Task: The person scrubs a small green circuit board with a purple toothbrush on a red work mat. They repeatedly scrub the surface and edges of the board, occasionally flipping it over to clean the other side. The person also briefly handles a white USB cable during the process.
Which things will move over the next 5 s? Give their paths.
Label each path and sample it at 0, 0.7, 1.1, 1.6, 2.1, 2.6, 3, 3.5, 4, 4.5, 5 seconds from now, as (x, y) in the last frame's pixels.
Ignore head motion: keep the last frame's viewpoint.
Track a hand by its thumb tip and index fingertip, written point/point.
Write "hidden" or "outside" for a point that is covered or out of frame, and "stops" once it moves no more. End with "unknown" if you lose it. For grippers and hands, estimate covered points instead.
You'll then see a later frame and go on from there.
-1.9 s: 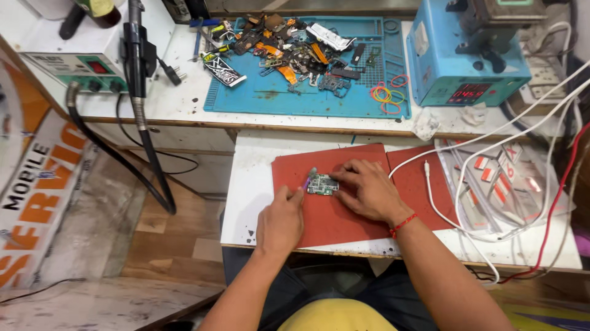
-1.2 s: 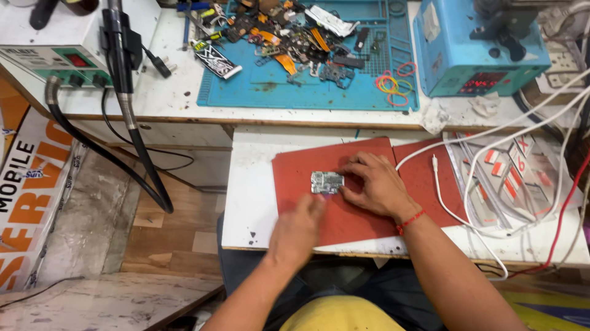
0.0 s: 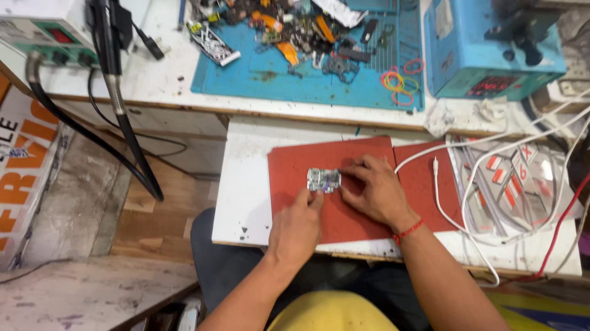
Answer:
purple toothbrush: (325, 188) (330, 185) (319, 186) (310, 185) (308, 209) (312, 199) (312, 191) (320, 197) (320, 197) stops
small green circuit board: (324, 180) (324, 180) (325, 179) (325, 180) (331, 195) (319, 188) (325, 191) stops
bunch of white USB cables: (470, 193) (470, 193) (470, 193) (470, 193) (470, 193) (470, 193) (454, 189) (476, 202) (502, 214) (524, 238) outside
left hand: (310, 211)/(318, 192) (316, 211)/(321, 192) (308, 209)/(313, 193) (301, 209)/(304, 191) (299, 234)/(302, 219) (300, 222)/(307, 206) (303, 217)/(307, 203) (312, 220)/(314, 207) (313, 217)/(314, 206) stops
right hand: (343, 188)/(342, 169) (345, 192)/(341, 166) (345, 188)/(341, 168) (340, 189)/(337, 167) (338, 202)/(337, 177) (328, 201)/(329, 176) (415, 209)/(433, 177) (401, 213)/(410, 193) (473, 245)/(491, 231) (502, 251)/(519, 245) outside

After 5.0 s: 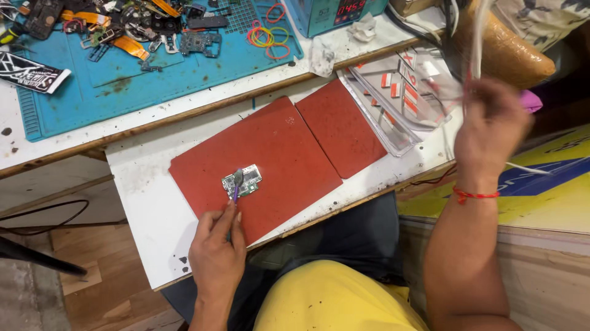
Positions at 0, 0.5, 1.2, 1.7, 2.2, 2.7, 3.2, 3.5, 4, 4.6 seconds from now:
purple toothbrush: (236, 189) (237, 194) (230, 203) (219, 208) (229, 206) (224, 196) (230, 192) (235, 191) (219, 203) (224, 216)
bunch of white USB cables: (474, 92) (455, 23) hidden hidden hidden hidden hidden hidden hidden hidden
left hand: (238, 217)/(233, 205) (239, 220)/(235, 208) (231, 232)/(229, 214) (218, 241)/(216, 220) (226, 238)/(225, 216) (222, 226)/(220, 206) (229, 229)/(226, 202) (235, 231)/(229, 205) (219, 233)/(218, 214) (225, 245)/(226, 227)
right hand: (469, 100)/(480, 82) (503, 96)/(519, 93) (244, 198)/(234, 172) (251, 189)/(235, 175) (254, 187)/(240, 172) (253, 189)/(243, 174) (253, 191)/(241, 174) (253, 189)/(242, 173) (252, 188)/(241, 173) (251, 196)/(237, 172)

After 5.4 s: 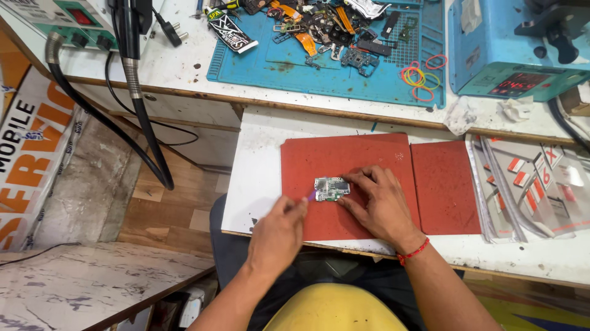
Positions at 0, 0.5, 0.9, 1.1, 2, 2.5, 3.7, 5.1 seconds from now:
purple toothbrush: (313, 195) (313, 192) (324, 204) (322, 203) (324, 199) (321, 202) (325, 230) (329, 183)
small green circuit board: (332, 188) (332, 188) (330, 188) (329, 187) (330, 185) (329, 187) (334, 185) (327, 176)
left hand: (301, 215)/(307, 203) (301, 214)/(306, 200) (304, 227)/(313, 209) (301, 229)/(313, 209) (305, 224)/(314, 205) (297, 228)/(310, 207) (318, 221)/(317, 224) (325, 195)/(307, 165)
right hand: (341, 200)/(344, 176) (343, 201)/(345, 176) (344, 198)/(343, 174) (343, 199)/(343, 175) (343, 197)/(344, 173) (342, 198)/(344, 174) (333, 228)/(320, 219) (362, 210)/(341, 178)

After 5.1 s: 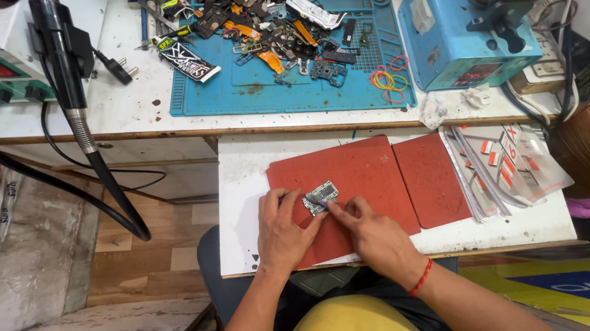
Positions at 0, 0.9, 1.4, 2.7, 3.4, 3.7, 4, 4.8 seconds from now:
purple toothbrush: (322, 203) (324, 211) (328, 208) (328, 203) (328, 185) (329, 185) (330, 196) (331, 189)
right hand: (360, 224)/(333, 196) (360, 235)/(331, 204) (362, 226)/(338, 197) (362, 233)/(335, 196) (358, 212)/(334, 184) (357, 217)/(335, 189) (362, 222)/(336, 195) (365, 224)/(337, 193)

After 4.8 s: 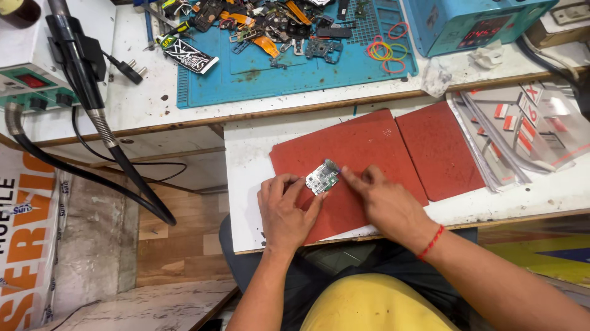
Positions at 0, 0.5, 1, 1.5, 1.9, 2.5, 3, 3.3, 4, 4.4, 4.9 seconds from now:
purple toothbrush: (336, 169) (331, 178) (332, 176) (336, 177) (324, 174) (329, 190) (325, 184) (322, 175) (327, 175) (330, 166) (330, 172)
right hand: (373, 202)/(343, 173) (367, 194)/(340, 169) (360, 205)/(336, 174) (373, 204)/(344, 175) (361, 193)/(331, 179) (364, 206)/(332, 177) (358, 197)/(330, 173) (359, 200)/(330, 178) (363, 207)/(335, 181) (364, 190)/(337, 162) (365, 197)/(337, 172)

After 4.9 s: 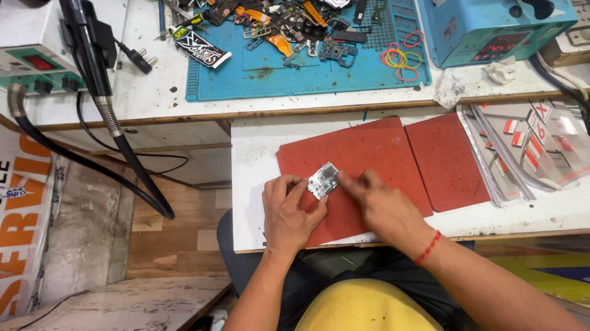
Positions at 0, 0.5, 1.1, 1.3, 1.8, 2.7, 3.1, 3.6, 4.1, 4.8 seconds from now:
purple toothbrush: (336, 177) (343, 171) (330, 183) (330, 179) (327, 169) (337, 184) (343, 165) (338, 184) (328, 169) (334, 169)
left hand: (324, 202)/(308, 183) (323, 202)/(307, 183) (323, 202)/(307, 183) (323, 202)/(308, 183) (323, 203)/(307, 183) (381, 258)/(366, 235) (381, 260)/(362, 229) (323, 204)/(304, 181) stops
right hand: (369, 204)/(343, 177) (376, 200)/(351, 168) (367, 205)/(337, 175) (367, 205)/(339, 175) (363, 199)/(336, 169) (369, 210)/(342, 181) (374, 202)/(349, 171) (370, 206)/(343, 180) (366, 196)/(339, 169) (371, 187)/(339, 172)

